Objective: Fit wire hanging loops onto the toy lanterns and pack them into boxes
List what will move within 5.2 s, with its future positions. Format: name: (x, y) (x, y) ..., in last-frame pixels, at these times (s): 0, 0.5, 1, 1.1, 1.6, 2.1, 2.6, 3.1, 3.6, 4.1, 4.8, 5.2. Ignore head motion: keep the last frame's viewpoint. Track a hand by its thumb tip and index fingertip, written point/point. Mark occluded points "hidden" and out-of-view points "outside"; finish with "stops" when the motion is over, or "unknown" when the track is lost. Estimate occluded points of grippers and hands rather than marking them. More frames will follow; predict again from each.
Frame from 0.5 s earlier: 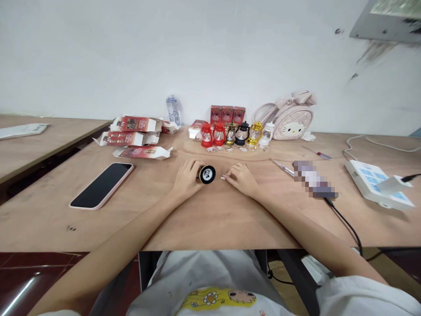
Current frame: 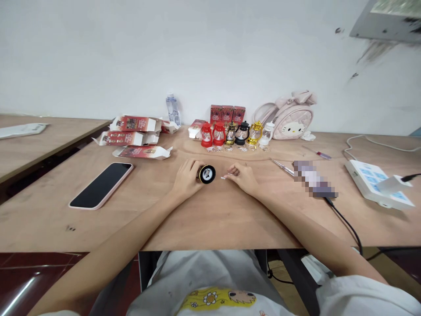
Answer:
small white plastic tab: (223, 177) (223, 177) (223, 177) (222, 178) (214, 180) (216, 179) (216, 179) (217, 178) hidden hidden hidden hidden
left hand: (204, 176)/(205, 167) (205, 177)/(205, 167) (205, 177)/(205, 168) (207, 177)/(206, 168) (209, 179)/(208, 170) (212, 179)/(209, 170) stops
right hand: (224, 176)/(229, 173) (227, 174)/(227, 172) (225, 170)/(225, 173) (222, 174)/(224, 177) (218, 182)/(213, 186) (217, 181)/(214, 180) (218, 181)/(217, 186) (217, 179)/(216, 177) (217, 180)/(217, 178) (214, 186)/(218, 174) (216, 184)/(214, 185) (218, 183)/(215, 185)

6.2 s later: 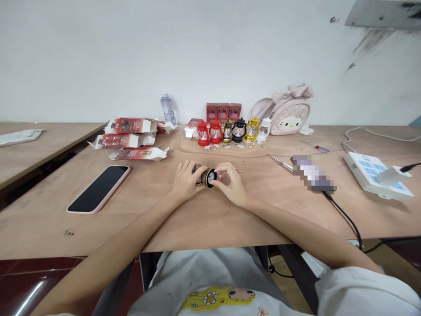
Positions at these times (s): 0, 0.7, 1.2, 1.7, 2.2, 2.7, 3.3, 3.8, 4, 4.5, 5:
right hand: (211, 181)/(215, 174) (208, 188)/(212, 179) (208, 188)/(212, 179) (208, 188)/(212, 176) (226, 175)/(220, 163) (220, 179)/(216, 176) (219, 180)/(217, 183) (219, 180)/(218, 184) (219, 179)/(219, 182) (223, 177)/(217, 177) (221, 178)/(214, 179)

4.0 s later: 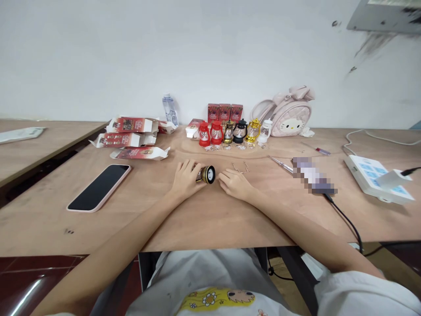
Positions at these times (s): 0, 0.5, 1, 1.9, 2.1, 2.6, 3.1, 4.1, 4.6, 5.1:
bronze toy lantern: (205, 175) (205, 175) (206, 175) (208, 178) (208, 178) (208, 178) (208, 178) (208, 179) (207, 180) (209, 184)
left hand: (207, 179)/(203, 169) (206, 179)/(203, 169) (208, 179)/(205, 168) (209, 182)/(208, 172) (209, 182)/(208, 173) (208, 182)/(208, 173) (208, 182)/(208, 173) (209, 182)/(208, 173) (210, 183)/(208, 174) (211, 186)/(210, 177)

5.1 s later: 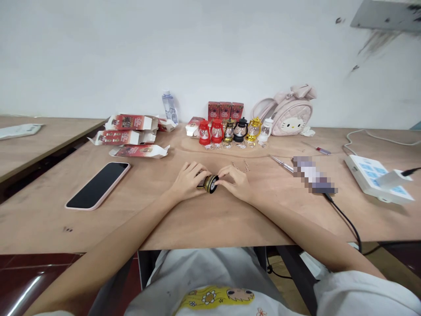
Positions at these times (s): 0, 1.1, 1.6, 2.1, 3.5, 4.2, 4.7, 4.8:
bronze toy lantern: (209, 183) (192, 159) (198, 164) (198, 165) (200, 166) stops
wire hanging loop: (241, 167) (225, 164) (221, 173) (221, 174) (218, 177) stops
left hand: (211, 185)/(210, 176) (197, 160)/(185, 149) (196, 159)/(185, 157) (197, 158)/(189, 159) (197, 156)/(196, 159) (199, 157)/(196, 160) stops
right hand: (216, 182)/(219, 180) (229, 170)/(225, 170) (228, 168)/(225, 169) (229, 167)/(225, 169) (223, 171)/(219, 168) (223, 171)/(217, 170) (224, 172)/(220, 176) (225, 173)/(221, 178)

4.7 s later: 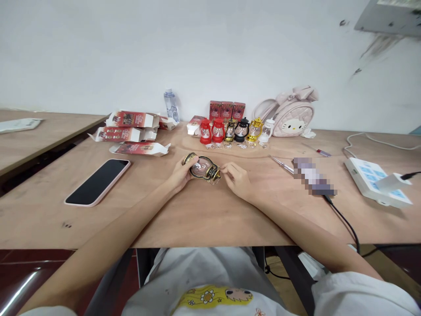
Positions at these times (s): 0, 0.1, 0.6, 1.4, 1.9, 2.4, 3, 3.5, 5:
left hand: (200, 157)/(197, 159) (200, 157)/(197, 159) (202, 161)/(197, 159) (200, 157)/(197, 159) (202, 162)/(196, 159) (200, 166)/(195, 158) (199, 166)/(191, 155) (201, 161)/(195, 157) (193, 154)/(199, 155)
right hand: (225, 172)/(221, 176) (226, 173)/(221, 178) (225, 173)/(223, 171) (225, 170)/(217, 169) (224, 166)/(221, 167) (222, 166)/(222, 168) (222, 163)/(224, 170) (225, 161)/(226, 169) (220, 168)/(220, 177)

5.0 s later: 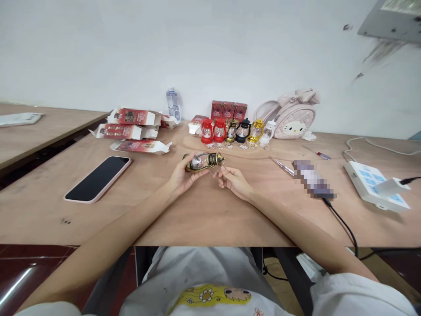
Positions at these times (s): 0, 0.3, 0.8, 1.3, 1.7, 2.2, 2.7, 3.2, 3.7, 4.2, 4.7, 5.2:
bronze toy lantern: (203, 162) (199, 163) (198, 161) (204, 164) (203, 163) (203, 163) (203, 162) (202, 161) (212, 166) (230, 161) (245, 158) (246, 158)
wire hanging loop: (216, 171) (215, 173) (217, 169) (221, 172) (221, 172) (223, 170) (222, 170) (224, 163) (228, 166) hidden hidden hidden
open red and white cardboard box: (141, 146) (141, 146) (141, 146) (141, 146) (141, 146) (141, 146) (141, 146) (141, 146) (141, 146) (141, 146) (138, 146) (195, 160)
left hand: (195, 153)/(200, 155) (192, 154)/(198, 156) (191, 153)/(195, 154) (196, 155)/(201, 157) (198, 157)/(197, 156) (197, 156)/(196, 155) (196, 155)/(197, 155) (200, 156)/(194, 154) (211, 167)/(200, 160) (201, 165)/(198, 156) (161, 148)/(161, 143) (200, 172)/(203, 163)
right hand: (221, 168)/(221, 177) (220, 169)/(225, 180) (223, 171)/(222, 176) (223, 181)/(230, 176) (221, 179)/(226, 173) (225, 176)/(227, 169) (222, 176)/(230, 173) (226, 166)/(231, 165) (220, 174)/(223, 166) (234, 157)/(239, 151) (242, 156)/(252, 143) (217, 182)/(212, 173)

